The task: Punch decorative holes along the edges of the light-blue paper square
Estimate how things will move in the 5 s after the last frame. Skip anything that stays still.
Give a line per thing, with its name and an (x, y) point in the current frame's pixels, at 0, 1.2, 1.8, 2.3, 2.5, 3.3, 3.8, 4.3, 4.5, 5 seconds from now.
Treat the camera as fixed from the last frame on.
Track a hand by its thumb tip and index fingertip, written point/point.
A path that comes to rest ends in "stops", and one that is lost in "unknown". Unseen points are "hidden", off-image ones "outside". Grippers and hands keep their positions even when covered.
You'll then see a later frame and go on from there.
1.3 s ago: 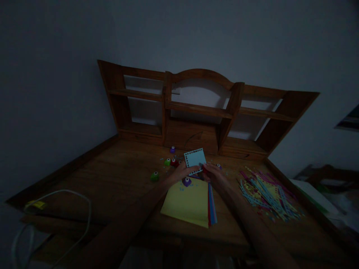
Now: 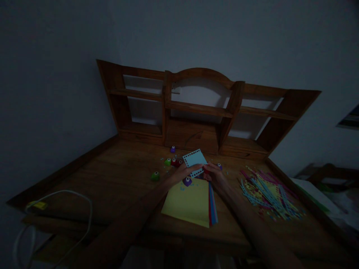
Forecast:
light-blue paper square with punched edges: (195, 162) (192, 150) (194, 151) (190, 149) (190, 148) (194, 153) (194, 153) (194, 154) (194, 154) (196, 158)
red craft punch: (206, 172) (205, 167) (206, 164) (204, 166) (204, 167) (205, 166) (204, 166) (204, 166) (205, 166) (202, 171)
left hand: (201, 166)/(203, 164) (195, 157)/(194, 160) (195, 158)/(193, 158) (192, 153)/(192, 156) (194, 155)/(194, 157) (198, 161)/(198, 159) (198, 161)/(198, 161) (198, 161)/(198, 160) (198, 162)/(199, 161) (199, 165)/(200, 164)
right hand: (204, 167)/(205, 171) (204, 167)/(203, 165) (206, 166)/(206, 162) (206, 165)/(205, 164) (205, 166)/(204, 165) (207, 164)/(206, 169) (206, 165)/(205, 167) (206, 165)/(205, 166) (206, 165)/(204, 166) (203, 170)/(202, 170)

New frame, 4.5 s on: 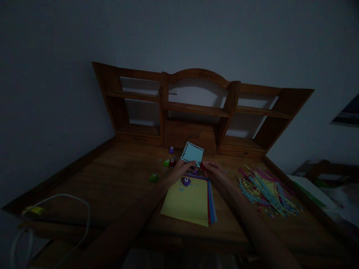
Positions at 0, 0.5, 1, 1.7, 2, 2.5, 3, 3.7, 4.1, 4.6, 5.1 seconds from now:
red craft punch: (203, 166) (200, 171) (200, 172) (201, 172) (202, 173) (200, 172) (199, 172) (200, 170) (198, 171) (209, 165) (214, 166)
left hand: (196, 162)/(197, 161) (197, 165)/(198, 163) (199, 168)/(200, 171) (200, 168)/(200, 171) (199, 167)/(201, 170) (200, 165)/(201, 171) (197, 163)/(197, 160) (195, 161)/(196, 163) (193, 159)/(192, 164) (195, 159)/(194, 162) (195, 161)/(195, 161)
right hand: (204, 164)/(203, 166) (201, 170)/(200, 170) (202, 170)/(198, 171) (201, 171)/(199, 172) (202, 171)/(199, 171) (200, 170)/(199, 169) (199, 171)/(197, 173) (199, 173)/(199, 167) (198, 175)/(197, 171) (210, 160)/(206, 166) (205, 165)/(205, 162)

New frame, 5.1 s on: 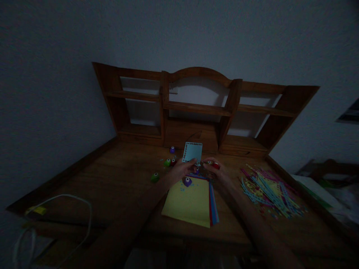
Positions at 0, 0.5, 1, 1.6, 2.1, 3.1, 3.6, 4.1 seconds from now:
light-blue paper square with punched edges: (192, 153) (195, 156) (194, 157) (193, 158) (192, 158) (195, 165) stops
left hand: (196, 161)/(197, 160) (198, 162)/(198, 164) (200, 166)/(200, 165) (201, 167)/(199, 169) (200, 168)/(200, 169) (201, 165)/(202, 164) stops

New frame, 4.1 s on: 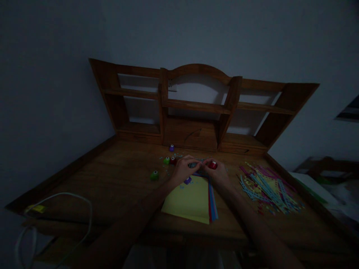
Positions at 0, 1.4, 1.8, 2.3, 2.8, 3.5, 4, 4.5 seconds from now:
light-blue paper square with punched edges: (194, 164) (191, 150) (193, 149) (194, 149) (195, 150) (190, 158) (186, 149) (193, 151)
red craft punch: (213, 165) (214, 165) (211, 165) (208, 167) (206, 169) stops
green craft punch: hidden (205, 162) (205, 162) (205, 162) (206, 163) (207, 164) (210, 160) (212, 157)
left hand: (199, 164)/(201, 163) (188, 151)/(187, 152) (191, 155)/(179, 142) (192, 155)/(188, 146) (190, 153)/(191, 151) (189, 156)/(188, 157) (185, 150)/(187, 157) (193, 154)/(194, 158)
right hand: (203, 166)/(204, 165) (215, 159)/(208, 163) (205, 165)/(206, 166) (204, 166)/(204, 169) (207, 164)/(205, 165) (210, 167)/(208, 159) (210, 162)/(211, 159) (211, 159)/(213, 155)

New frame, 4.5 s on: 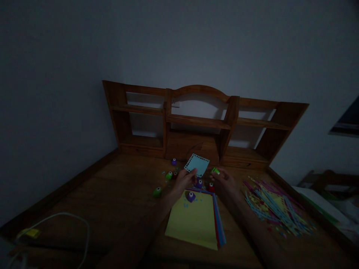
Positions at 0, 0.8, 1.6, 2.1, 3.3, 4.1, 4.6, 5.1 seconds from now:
light-blue paper square with punched edges: (196, 166) (196, 165) (200, 168) (202, 170) (204, 172) (202, 172) (202, 173) (198, 170)
green craft punch: (215, 172) (210, 174) (208, 178) (207, 181) (207, 183) stops
left hand: (196, 170)/(197, 173) (200, 172)/(198, 178) (202, 176)/(200, 181) (203, 178)/(201, 182) (204, 179)/(203, 182) (204, 177)/(204, 181) (204, 178)/(204, 178) (199, 174)/(200, 175)
right hand: (214, 174)/(216, 170) (209, 179)/(208, 175) (207, 183)/(207, 176) (209, 181)/(209, 181) (209, 182)/(211, 185) (207, 184)/(207, 181) (207, 185)/(206, 181) (206, 181)/(205, 184)

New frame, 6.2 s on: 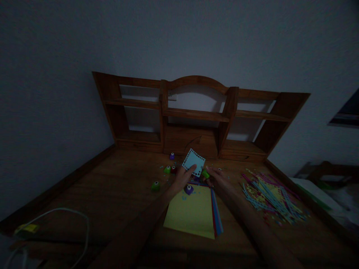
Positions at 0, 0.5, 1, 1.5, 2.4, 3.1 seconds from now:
left hand: (196, 166)/(196, 166) (195, 166)/(196, 168) (197, 167)/(198, 168) (201, 170)/(200, 170) stops

